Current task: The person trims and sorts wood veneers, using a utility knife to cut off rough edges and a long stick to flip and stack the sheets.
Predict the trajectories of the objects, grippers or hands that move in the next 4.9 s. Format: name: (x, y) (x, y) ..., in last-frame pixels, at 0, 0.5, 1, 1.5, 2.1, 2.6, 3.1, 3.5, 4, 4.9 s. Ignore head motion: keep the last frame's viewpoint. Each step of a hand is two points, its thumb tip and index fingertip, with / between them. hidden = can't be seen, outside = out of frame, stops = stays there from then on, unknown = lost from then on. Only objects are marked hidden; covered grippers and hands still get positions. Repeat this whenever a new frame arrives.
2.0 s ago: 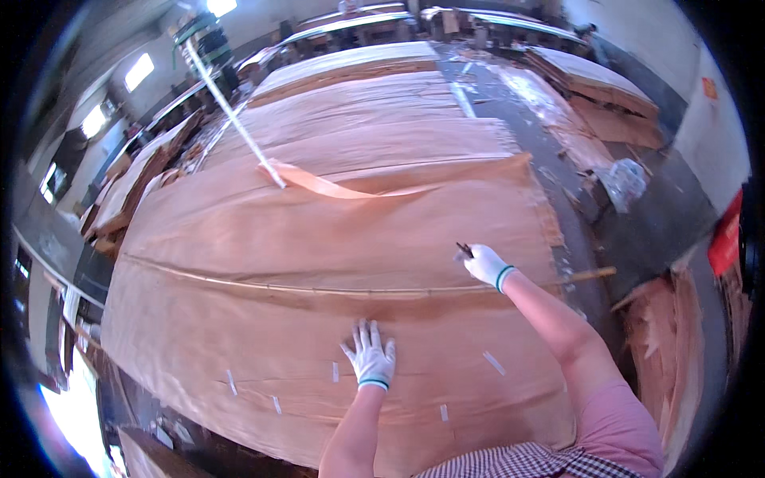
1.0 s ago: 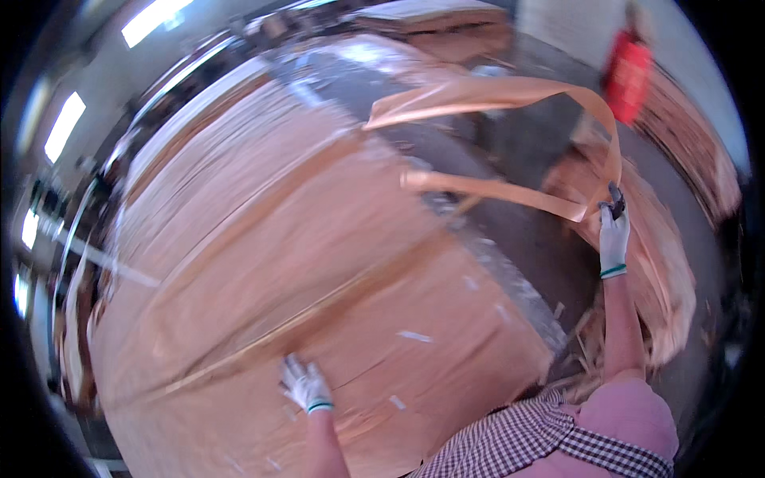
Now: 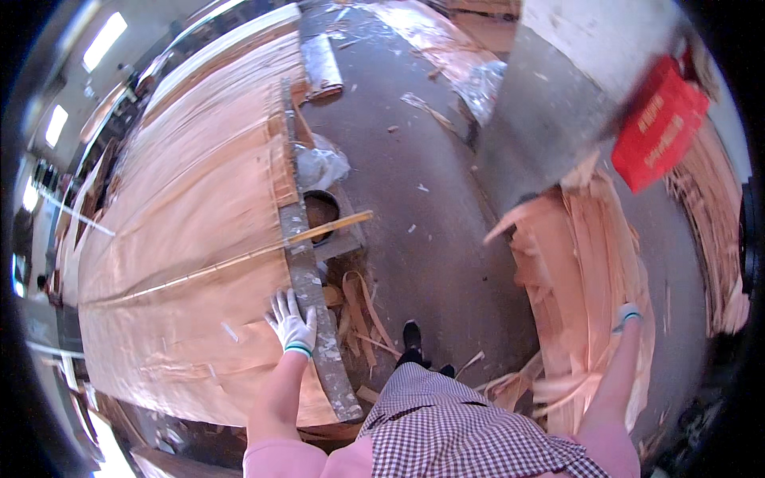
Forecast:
black utility knife: (508, 299) (409, 226) (322, 166) (329, 76) (321, 76) (333, 63) (336, 94) (299, 132) (342, 285) hidden
long bamboo stick: (203, 270) (203, 270) (175, 227) (242, 106) (217, 115) (232, 96) (283, 144) (296, 178) (320, 309) outside
large taped veneer sheet: (191, 305) (191, 305) (191, 305) (191, 305) (191, 305) (178, 241) (153, 223) (164, 251) (175, 307) outside
left hand: (312, 311)/(288, 291) (314, 324)/(287, 303) (264, 227)/(258, 217) (263, 111)/(242, 114) (250, 109)/(231, 111) (236, 95)/(235, 98) (230, 71)/(228, 72) (257, 106)/(225, 113) (255, 308)/(255, 307) outside
right hand: (620, 308)/(621, 309) (347, 234)/(337, 219) (323, 173)/(322, 172) (328, 79)/(326, 79) (319, 82)/(318, 84) (332, 67)/(329, 66) (338, 96)/(334, 97) (301, 137)/(302, 135) (356, 300)/(350, 296) (346, 415)/(363, 420)

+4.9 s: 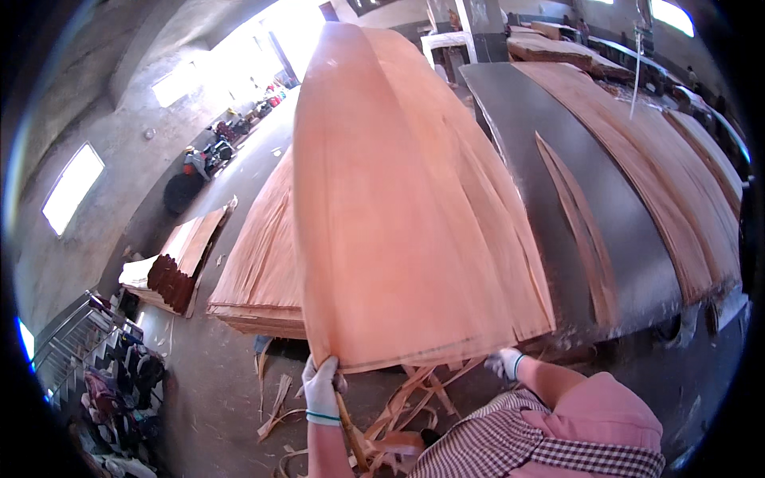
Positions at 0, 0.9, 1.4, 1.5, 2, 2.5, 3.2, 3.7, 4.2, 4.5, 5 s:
black utility knife: hidden hidden (380, 307) (375, 310) (366, 316) (361, 325) (362, 330) (370, 331) hidden hidden hidden
long bamboo stick: (347, 424) (196, 347) (216, 328) (218, 327) (228, 332) (225, 340) (214, 344) (207, 346) (212, 348) (213, 356) (220, 334)
large taped veneer sheet: (400, 209) (284, 219) (307, 220) (307, 220) (304, 239) (304, 244) (301, 241) (300, 263) (304, 281) (299, 292) (294, 284)
left hand: (332, 358)/(333, 360) (208, 313)/(208, 311) (235, 298)/(234, 295) (237, 301)/(237, 298) (242, 306)/(242, 303) (233, 313)/(235, 314) (227, 311)/(228, 314) (220, 318)/(218, 317) (223, 325)/(224, 323) (223, 332)/(221, 328) (279, 342)/(284, 335)
right hand: (491, 347)/(484, 361) (406, 311)/(405, 314) (373, 302)/(374, 305) (368, 305)/(369, 308) (360, 312)/(362, 315) (358, 317)/(356, 320) (358, 322)/(358, 324) (366, 325)/(367, 328) (395, 339)/(396, 344) (386, 337)/(386, 340) (333, 371)/(332, 375)

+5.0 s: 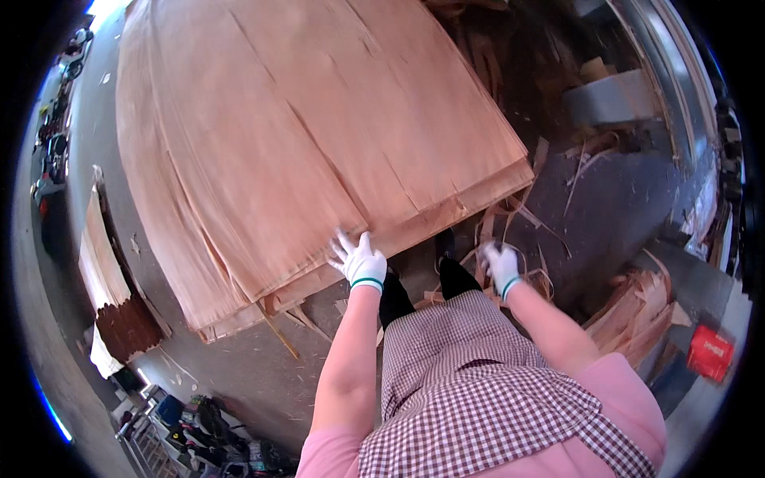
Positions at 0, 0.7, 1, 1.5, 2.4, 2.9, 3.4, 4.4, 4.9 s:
black utility knife: hidden (318, 307) (312, 341) (330, 310) (394, 349) (423, 372) (496, 343) (676, 300) (706, 258)
long bamboo stick: (275, 329) (275, 329) (275, 329) (209, 145) (157, 185) (171, 117) (344, 55) (702, 115) (724, 141)
large taped veneer sheet: (311, 137) (221, 156) (214, 154) outside stops
forked veneer offcut: (666, 47) (666, 47) (666, 47) (666, 47) (666, 47) (666, 47) (666, 47) (666, 47) (679, 75)
left hand: (371, 253)/(363, 235) (170, 337)/(154, 323) (242, 348)/(232, 332) (318, 321)/(319, 320) (310, 346)/(314, 344) (310, 309)/(316, 308) (338, 302)/(340, 305) (593, 210)/(584, 209) (684, 155)/(681, 133)
right hand: (488, 244)/(484, 249) (314, 320)/(320, 316) (291, 324)/(291, 325) (318, 321)/(316, 312) (376, 361)/(378, 352) (403, 378)/(406, 363) (490, 350)/(496, 335) (674, 302)/(674, 299) (705, 257)/(705, 254)

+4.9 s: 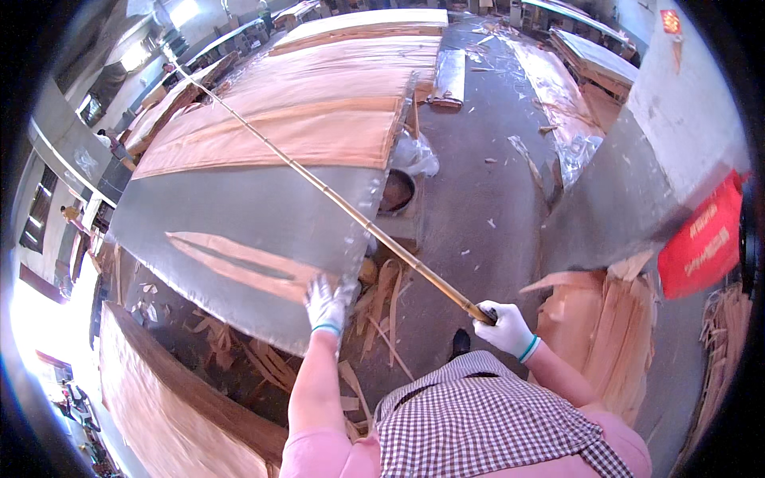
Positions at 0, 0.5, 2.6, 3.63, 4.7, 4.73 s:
black utility knife: (489, 315) (482, 176) (417, 68) (414, 52) (424, 107) (420, 111)
long bamboo stick: (323, 188) (340, 108) (401, 79) (351, 57) (305, 210) (298, 214)
large veneer sheet with a slit: (281, 129) (281, 129) (309, 120) (314, 104) (309, 142) (305, 144)
forked veneer offcut: (245, 263) (218, 307) (218, 299) stops
left hand: (340, 288)/(321, 275) (265, 351)/(259, 352) (364, 61)/(350, 65) (347, 47)/(341, 47) (332, 200)/(316, 196) (332, 204)/(315, 200)
right hand: (479, 324)/(480, 317) (474, 186)/(474, 185) (417, 69)/(422, 73) (412, 53)/(410, 51) (420, 107)/(410, 102) (417, 111)/(408, 106)

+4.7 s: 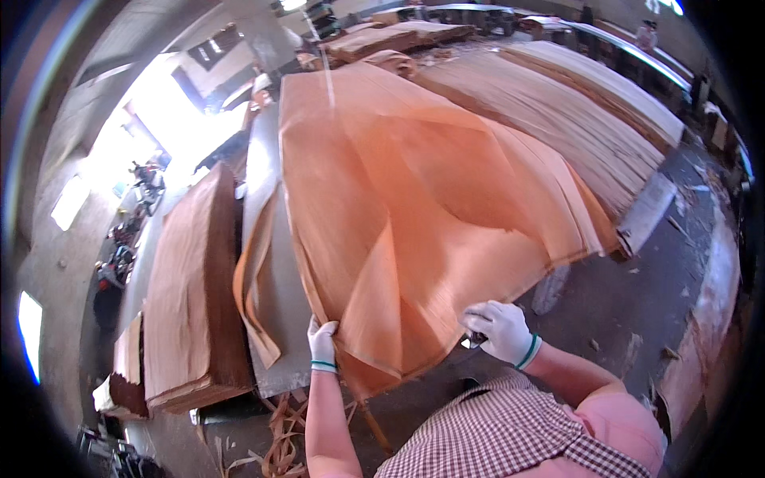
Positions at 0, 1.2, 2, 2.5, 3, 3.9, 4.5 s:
black utility knife: (475, 339) (368, 346) (338, 355) (321, 360) (299, 369) (366, 369) (394, 371)
long bamboo stick: (313, 301) (307, 385) (307, 385) (271, 287) (236, 285) (282, 250) (309, 239)
large veneer sheet with a slit: (416, 209) (248, 234) (282, 229) (261, 240) (227, 259) (292, 256) (310, 249)
left hand: (337, 324)/(330, 306) (259, 338)/(254, 343) (258, 365)/(273, 374) (253, 368)/(260, 367) (224, 366)/(223, 367) (251, 380)/(270, 388) (244, 376)/(250, 374)
right hand: (476, 332)/(468, 322) (367, 352)/(366, 334) (301, 381)/(308, 360) (313, 368)/(315, 361) (291, 374)/(296, 374) (362, 371)/(366, 366) (387, 371)/(394, 362)

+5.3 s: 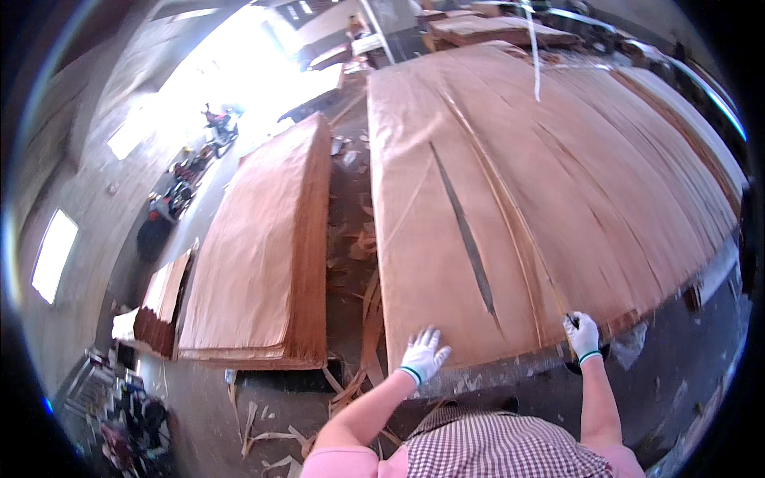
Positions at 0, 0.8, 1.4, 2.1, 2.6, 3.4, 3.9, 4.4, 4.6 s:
black utility knife: (573, 320) outside outside outside outside outside outside hidden hidden
long bamboo stick: (516, 213) (566, 371) hidden hidden hidden hidden hidden hidden hidden
large veneer sheet with a slit: (496, 209) outside outside outside hidden hidden hidden hidden hidden
left hand: (447, 351)/(435, 330) (416, 474)/(421, 474) (370, 451)/(376, 451) outside outside outside outside outside outside
right hand: (566, 320)/(572, 315) outside outside outside outside outside outside outside outside

